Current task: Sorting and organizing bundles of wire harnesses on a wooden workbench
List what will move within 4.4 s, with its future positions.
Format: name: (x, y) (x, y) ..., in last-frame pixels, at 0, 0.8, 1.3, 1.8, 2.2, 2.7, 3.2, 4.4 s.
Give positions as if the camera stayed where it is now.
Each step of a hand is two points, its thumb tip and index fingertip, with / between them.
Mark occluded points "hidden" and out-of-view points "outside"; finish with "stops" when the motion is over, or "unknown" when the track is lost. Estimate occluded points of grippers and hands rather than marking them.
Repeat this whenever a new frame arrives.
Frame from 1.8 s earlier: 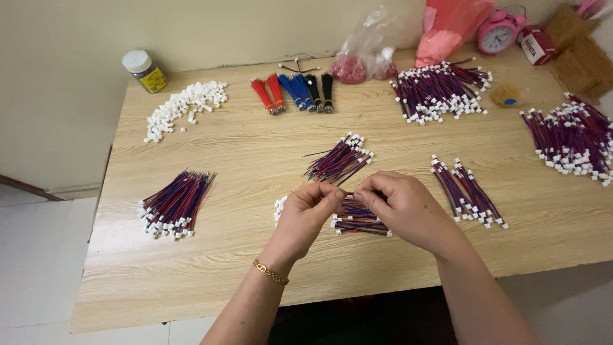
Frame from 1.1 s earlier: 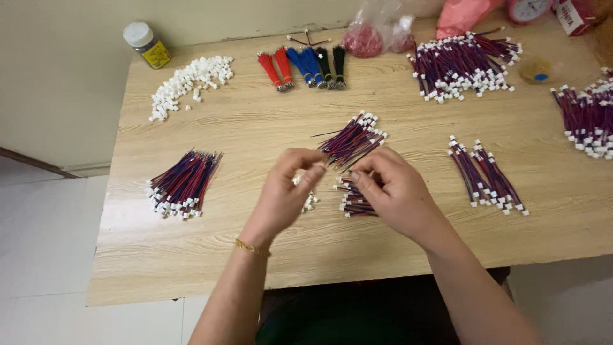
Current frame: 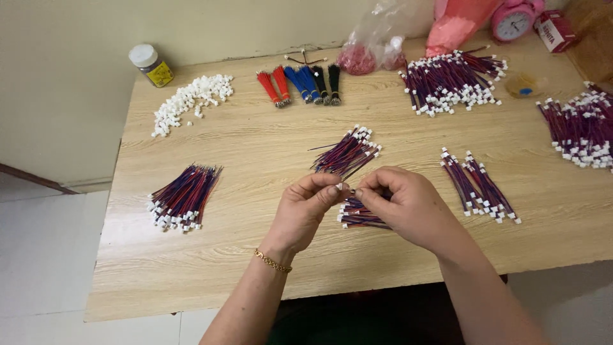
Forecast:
left hand: (338, 188)/(339, 178) (342, 192)/(343, 181) (343, 193)/(345, 182) (348, 192)/(350, 184) (333, 181)/(335, 173) (341, 184)/(343, 176) (346, 189)/(346, 182) (351, 152)/(349, 142)
right hand: (360, 195)/(361, 199) (358, 198)/(362, 203) (358, 200)/(361, 206) (357, 192)/(359, 197) (345, 188)/(342, 187) (355, 185)/(360, 190) (356, 192)/(358, 190) (413, 140)/(410, 135)

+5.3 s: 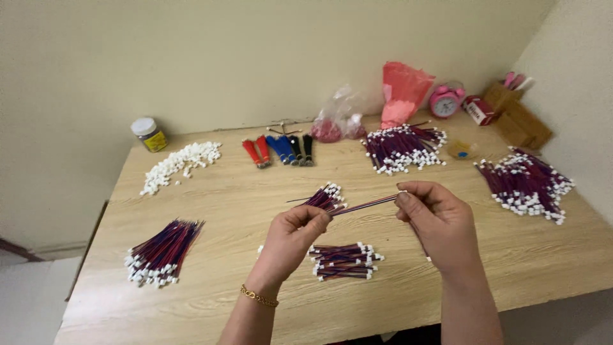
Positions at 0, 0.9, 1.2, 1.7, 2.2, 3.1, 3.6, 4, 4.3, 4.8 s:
red, blue and black wire harness: (364, 205) (343, 217) (338, 221) (337, 216) (335, 222) (332, 224) (331, 226) (329, 227) (323, 229) (326, 232)
left hand: (325, 218)/(330, 218) (321, 216)/(330, 215) (332, 222)/(335, 221) (327, 223)/(329, 223) (326, 223)/(331, 221) (322, 219)/(328, 220) (323, 224)/(326, 225) (271, 231)/(269, 225) (289, 259)/(283, 242) (283, 248)/(284, 247)
right hand: (401, 199)/(400, 189) (347, 216)/(344, 218) (345, 222)/(340, 223) (341, 220)/(341, 215) (340, 225)/(342, 229) (340, 229)/(338, 232) (335, 231)/(335, 234) (333, 233)/(334, 234) (329, 235)/(329, 236) (330, 235)/(330, 238)

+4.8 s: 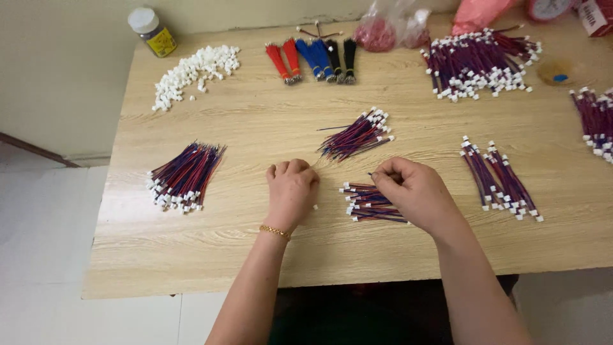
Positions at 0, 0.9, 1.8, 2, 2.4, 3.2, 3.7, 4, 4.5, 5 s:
red, blue and black wire harness: (373, 174) (380, 186) (372, 181) (371, 182) (372, 181) (375, 180) (372, 171) stops
small white connector housing: hidden (366, 182) (360, 173) (362, 175) (365, 176) (368, 178) (362, 168) (363, 170) (363, 169) (368, 172)
left hand: (314, 182)/(315, 181) (358, 172)/(371, 170) (350, 169)/(359, 162) (356, 170)/(364, 164) (356, 172)/(364, 165) (363, 175)/(365, 167) (354, 166)/(360, 161) (354, 165)/(363, 162) (355, 164)/(361, 160) (364, 169)/(367, 163)
right hand: (379, 180)/(377, 181) (383, 189)/(381, 192) (379, 187)/(381, 190) (379, 185)/(380, 189) (380, 185)/(384, 191) (380, 186)/(382, 190) (382, 167)/(370, 170) (377, 182)/(378, 182) (383, 168)/(380, 169) (377, 179)/(379, 181)

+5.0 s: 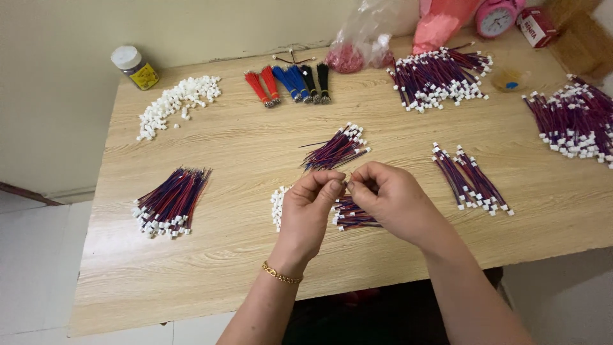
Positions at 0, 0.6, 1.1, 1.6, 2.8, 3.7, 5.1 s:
left hand: (339, 179)/(342, 173) (327, 171)/(333, 167) (331, 174)/(337, 169) (331, 175)/(337, 170) (307, 187)/(308, 176) (371, 171)/(371, 155) (334, 180)/(335, 189)
right hand: (352, 186)/(354, 189) (359, 169)/(354, 161) (354, 180)/(358, 184) (355, 177)/(358, 185) (363, 174)/(366, 168) (376, 166)/(375, 162) (389, 163)/(390, 149)

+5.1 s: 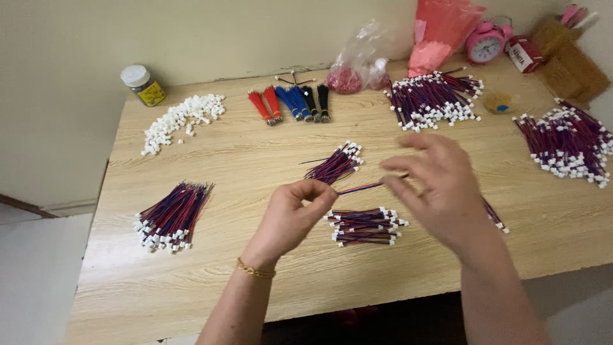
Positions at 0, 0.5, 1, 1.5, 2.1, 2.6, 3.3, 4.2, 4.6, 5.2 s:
red, blue and black wire harness: (360, 188) (347, 190) (347, 187) (349, 187) (343, 192) (311, 191) (323, 202) (335, 195) stops
left hand: (333, 194)/(334, 203) (344, 194)/(345, 189) (342, 186)/(343, 185) (342, 185)/(345, 184) (334, 194)/(335, 192) (309, 190)/(310, 189) (299, 238)/(299, 232) (315, 188)/(320, 178) (317, 193)/(323, 184) (321, 194)/(327, 188)
right hand: (386, 177)/(386, 164) (355, 191)/(352, 196) (352, 189)/(349, 191) (354, 190)/(352, 197) (349, 191)/(346, 178) (315, 198)/(312, 190) (329, 207)/(328, 210) (337, 198)/(339, 206) (337, 195)/(338, 205) (339, 203)/(340, 209)

